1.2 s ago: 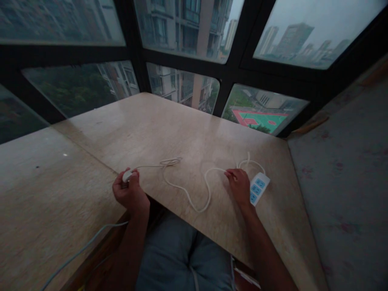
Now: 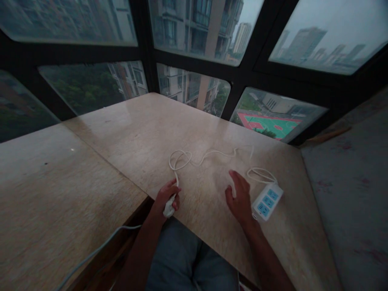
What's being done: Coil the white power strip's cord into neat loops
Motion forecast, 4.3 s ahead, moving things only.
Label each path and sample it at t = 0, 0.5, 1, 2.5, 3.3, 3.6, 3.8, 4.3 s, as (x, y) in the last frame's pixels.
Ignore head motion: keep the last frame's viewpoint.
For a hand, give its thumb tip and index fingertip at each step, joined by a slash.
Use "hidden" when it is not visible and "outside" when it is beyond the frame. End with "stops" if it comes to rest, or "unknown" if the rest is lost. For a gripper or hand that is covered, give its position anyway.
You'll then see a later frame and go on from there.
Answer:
white power strip with cord: (268, 202) (268, 201) (263, 200) (264, 200) (262, 200) (262, 201) (261, 200) (252, 203)
left hand: (181, 187)/(182, 179) (187, 198)/(191, 195) (153, 176)/(156, 179) (186, 186)/(191, 178) (188, 186)/(192, 180) (169, 181)/(163, 175) (168, 182)/(162, 174) (172, 181)/(170, 175)
right hand: (229, 187)/(228, 171) (202, 159)/(201, 155) (237, 144)/(237, 148) (196, 210)/(183, 204) (198, 213)/(191, 202) (216, 188)/(211, 187) (223, 181)/(218, 183) (295, 167)/(280, 172)

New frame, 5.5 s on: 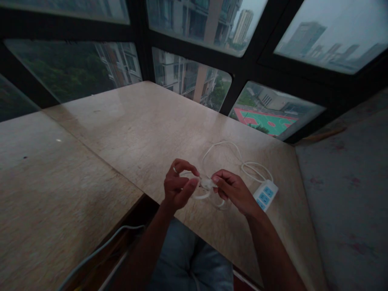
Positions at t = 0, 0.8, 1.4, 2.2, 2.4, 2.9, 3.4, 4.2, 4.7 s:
white power strip with cord: (265, 196) (263, 196) (263, 198) (265, 192) (253, 206) (265, 198) stops
left hand: (197, 180)/(192, 195) (189, 168)/(192, 179) (192, 173)/(194, 178) (190, 173)/(191, 178) (190, 172)/(191, 179) (177, 169)/(178, 176) (179, 171)/(181, 178) (169, 173)/(170, 179) (173, 170)/(172, 175)
right hand: (213, 177)/(213, 184) (201, 210)/(200, 167) (202, 196)/(202, 192) (238, 188)/(223, 177) (278, 178)/(266, 169) (291, 194)/(283, 190) (194, 192)/(196, 191) (209, 224)/(210, 224) (242, 244)/(245, 247)

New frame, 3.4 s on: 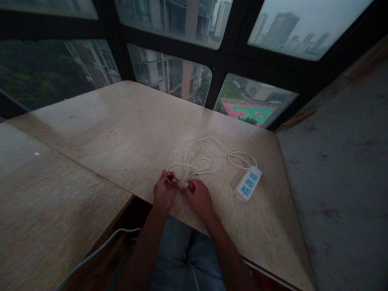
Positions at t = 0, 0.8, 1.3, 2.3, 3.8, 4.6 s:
left hand: (166, 168)/(168, 175) (157, 172)/(158, 177) (160, 168)/(159, 173) (170, 173)/(172, 176) (182, 177)/(180, 184) (185, 189)/(191, 181)
right hand: (182, 186)/(185, 185) (199, 214)/(200, 214) (231, 227)/(233, 229) (227, 204)/(227, 197) (190, 194)/(194, 182) (183, 194)/(185, 181)

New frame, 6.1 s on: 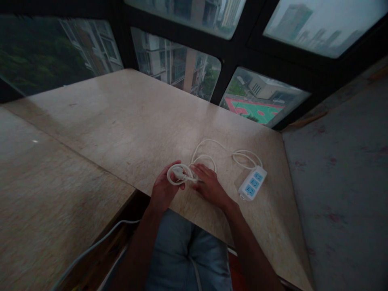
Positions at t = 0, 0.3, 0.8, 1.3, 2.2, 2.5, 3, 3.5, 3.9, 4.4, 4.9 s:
white power strip with cord: (253, 184) (254, 183) (254, 182) (252, 183) (250, 186) (251, 187) (252, 185) (255, 183) (255, 181) (257, 179) (267, 191)
left hand: (174, 172)/(180, 163) (167, 169)/(174, 166) (161, 165)/(163, 163) (169, 165)/(171, 161) unknown
right hand: (194, 185)/(191, 168) (195, 174)/(189, 166) (207, 164)/(204, 164) (233, 162)/(230, 162) (250, 167)/(251, 158) (251, 171)/(248, 163) (244, 177)/(238, 169) (244, 177)/(239, 169) (242, 178)/(238, 169) (244, 187)/(261, 178) (268, 200)/(274, 194)

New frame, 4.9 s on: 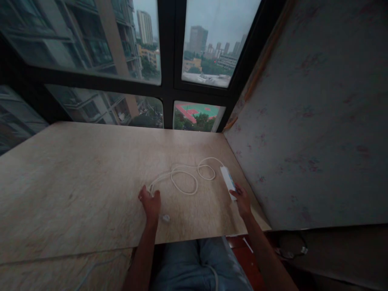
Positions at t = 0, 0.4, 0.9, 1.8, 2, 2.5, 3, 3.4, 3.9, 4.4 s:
white power strip with cord: (229, 184) (242, 183) (241, 173) (249, 202) (275, 202) (278, 207) (234, 184) (233, 181) (252, 178) (267, 185)
left hand: (158, 189)/(148, 183) (203, 170)/(198, 157) (215, 166)/(212, 167) (209, 163)/(205, 167) (210, 165)/(207, 169) (213, 169)/(209, 168) (218, 174)/(211, 166) (219, 176)/(218, 178) (214, 180)/(210, 180) (209, 184)/(210, 184)
right hand: (232, 189)/(234, 183) (246, 196)/(246, 182) (246, 182)/(240, 175) (258, 211)/(249, 199) (291, 214)/(281, 201) (291, 222)/(294, 188) (241, 177)/(230, 165) (229, 169)/(222, 163) (275, 160)/(250, 153) (287, 170)/(268, 160)

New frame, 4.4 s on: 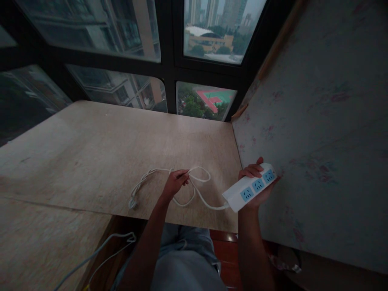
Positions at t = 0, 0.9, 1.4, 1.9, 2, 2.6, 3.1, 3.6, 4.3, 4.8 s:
white power strip with cord: (252, 188) (225, 180) (232, 179) (223, 177) (223, 177) (214, 172) (183, 188) (179, 195) (189, 185) (195, 192)
left hand: (189, 175)/(192, 175) (173, 176)/(173, 171) (169, 178)/(168, 173) (176, 191)/(181, 191) (178, 195)/(182, 194) (178, 183)/(179, 183) (165, 172)/(167, 176) (166, 175)/(170, 176) (172, 176)/(176, 178) (170, 176)/(173, 181)
right hand: (280, 175)/(260, 159) (250, 180)/(238, 174) (256, 173)/(253, 154) (258, 170)/(238, 158) (257, 169)/(236, 157) (229, 193)/(228, 163) (174, 211)/(186, 193) (182, 203)/(180, 196) (191, 196)/(188, 188) (200, 203)/(191, 192)

